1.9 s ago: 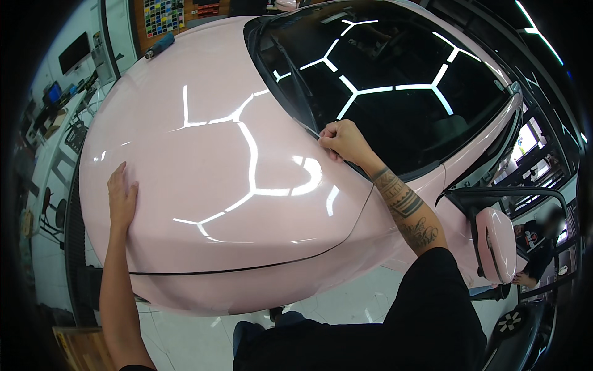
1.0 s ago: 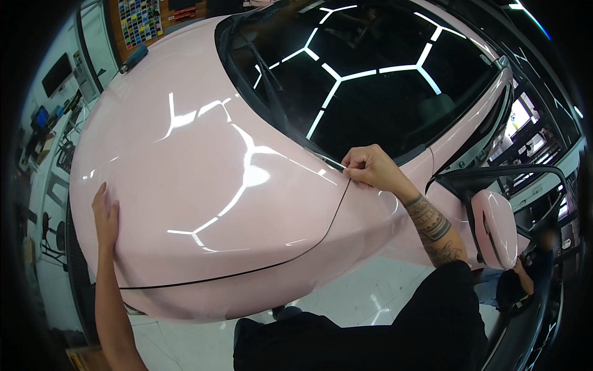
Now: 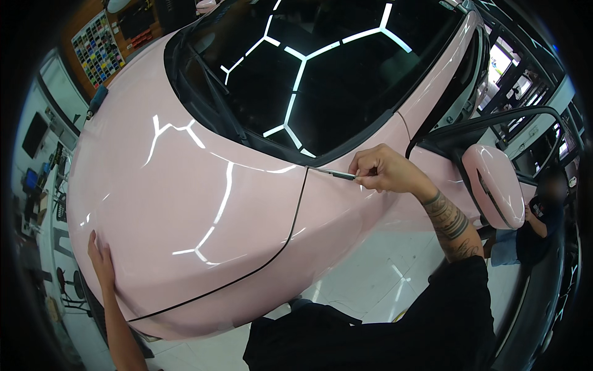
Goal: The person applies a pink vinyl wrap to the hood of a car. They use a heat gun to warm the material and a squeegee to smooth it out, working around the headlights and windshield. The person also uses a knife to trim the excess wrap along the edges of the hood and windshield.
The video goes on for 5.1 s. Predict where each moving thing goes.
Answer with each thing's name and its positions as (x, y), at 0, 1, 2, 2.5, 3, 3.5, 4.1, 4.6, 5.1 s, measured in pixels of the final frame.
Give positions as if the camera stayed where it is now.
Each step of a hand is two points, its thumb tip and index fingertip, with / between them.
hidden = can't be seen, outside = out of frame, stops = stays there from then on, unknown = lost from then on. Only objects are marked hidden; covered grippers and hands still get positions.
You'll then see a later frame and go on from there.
slim silver utility knife: (342, 174) (347, 135) (351, 349) (440, 312) hidden hidden hidden hidden hidden
left hand: (103, 246)/(93, 232) (125, 257)/(121, 244) (299, 163)/(300, 163) (296, 165)/(290, 165) (298, 163)/(295, 164) (297, 164)/(294, 165) (279, 155)/(276, 150) (273, 136)/(271, 130) (267, 143)/(265, 140)
right hand: (362, 181)/(368, 182) (354, 154)/(343, 190) (377, 349)/(361, 350) (472, 305)/(461, 312) (505, 324)/(498, 327) (505, 328)/(499, 322) (521, 315)/(512, 309) (350, 216)/(342, 209) (280, 157)/(287, 162)

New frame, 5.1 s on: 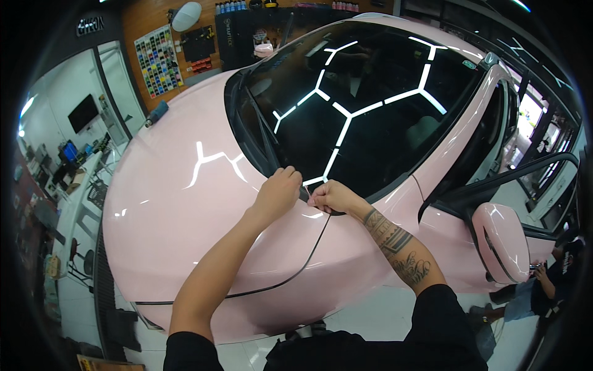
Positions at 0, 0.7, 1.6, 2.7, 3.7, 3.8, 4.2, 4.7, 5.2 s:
pink vinyl offcut strip: (308, 193) (296, 169) (261, 138) (243, 129) (186, 238) stops
left hand: (300, 190)/(299, 188) (301, 199)/(295, 184) (263, 123)/(259, 123) (240, 128)/(241, 130) (172, 235)/(177, 235) (172, 235)/(176, 235) (170, 234)/(174, 233) (173, 236)/(176, 235) (174, 239)/(177, 234)
right hand: (309, 203)/(315, 208) (294, 161)/(298, 162) (263, 170)/(261, 169) (250, 175)/(253, 173) (261, 172)/(267, 172) (262, 172)/(266, 171) (262, 169)/(265, 167) (266, 173)/(270, 174) (270, 171)/(272, 172)

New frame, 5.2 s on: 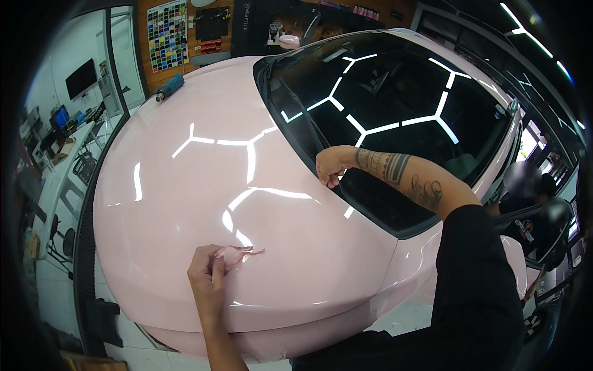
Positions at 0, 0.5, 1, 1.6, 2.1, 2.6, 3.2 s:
pink vinyl offcut strip: (232, 255) (231, 256) (229, 255) (225, 255) (223, 256) (216, 260) (209, 263)
thin pink vinyl offcut strip: hidden hidden hidden (309, 169) (287, 144) (292, 133) (295, 161)
left hand: (217, 259)/(222, 253) (217, 259)/(220, 252) (214, 258)/(218, 251) (210, 255)/(214, 251) (204, 250)/(207, 248) (197, 253)/(202, 254) (194, 256)/(191, 247)
right hand: (326, 182)/(327, 184) (323, 182)/(326, 178) (317, 172)/(317, 177) (312, 162)/(314, 166) (290, 123)/(291, 128) (293, 107)/(295, 111) (273, 142)/(277, 150)

